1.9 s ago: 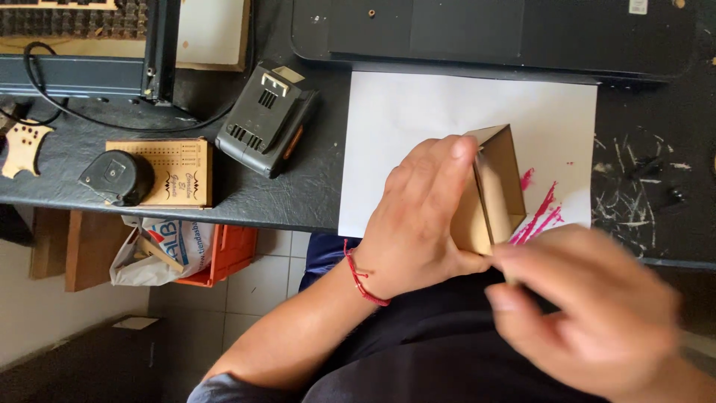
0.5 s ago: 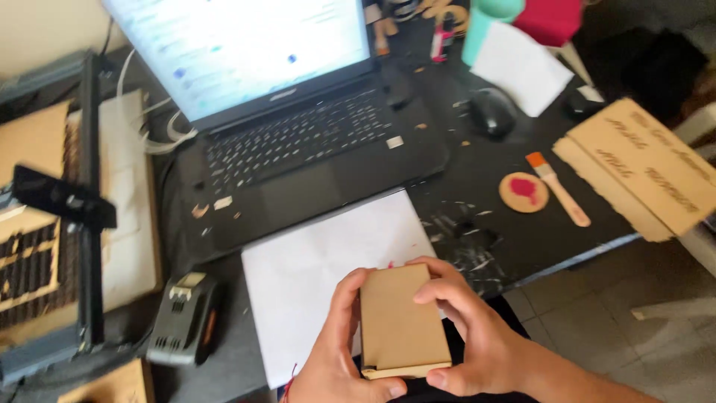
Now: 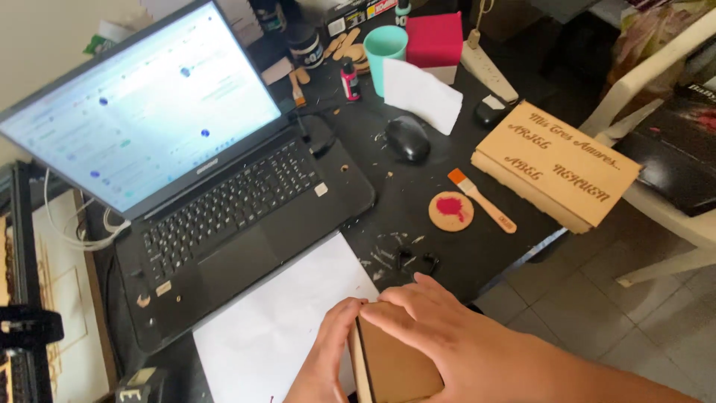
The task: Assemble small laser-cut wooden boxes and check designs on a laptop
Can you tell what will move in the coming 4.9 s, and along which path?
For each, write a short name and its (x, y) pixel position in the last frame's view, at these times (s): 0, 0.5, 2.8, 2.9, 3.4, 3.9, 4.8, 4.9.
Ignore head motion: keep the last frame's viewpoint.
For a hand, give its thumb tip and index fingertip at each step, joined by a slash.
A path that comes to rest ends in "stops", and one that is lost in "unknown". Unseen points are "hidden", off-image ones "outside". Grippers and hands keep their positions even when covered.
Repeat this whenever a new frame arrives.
small plain wooden box: (394, 356) (479, 138) hidden (642, 221) (647, 176) (634, 173) (442, 9) (438, 7)
flat wooden box with engraved lid: (556, 165) (556, 165) (556, 165) (556, 165) (529, 148) (525, 145) (535, 153) (535, 153)
small black case with white label: (490, 111) hidden hidden (454, 95) (443, 98) stops
left hand: outside/(362, 302) (402, 290)/(357, 209) (451, 112)/(467, 98) (450, 113)/(465, 101) (482, 144)/(481, 99) (472, 129)/(464, 136) (305, 339)/(294, 300) (266, 377)/(251, 344)
right hand: outside/(358, 308) (482, 175)/(487, 91) unknown

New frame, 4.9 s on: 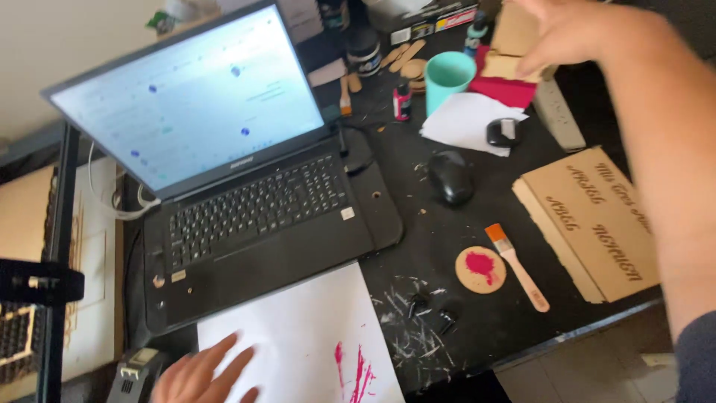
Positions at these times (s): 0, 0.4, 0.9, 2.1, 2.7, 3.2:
small plain wooden box: (519, 43) (499, 50) (495, 53) (491, 92) hidden hidden
flat wooden box with engraved lid: (593, 224) (593, 224) (593, 224) (568, 233) (534, 241) (534, 241)
left hand: (258, 382)/(251, 346) (214, 402)/(208, 368) (210, 402)/(205, 372) outside/(198, 379) outside/(194, 400) outside/(211, 396)
right hand: (521, 77)/(501, 4) (509, 83)/(494, 1) (505, 84)/(494, 22) (575, 250)/(582, 190) (533, 265)/(551, 217) (471, 314)/(467, 286)

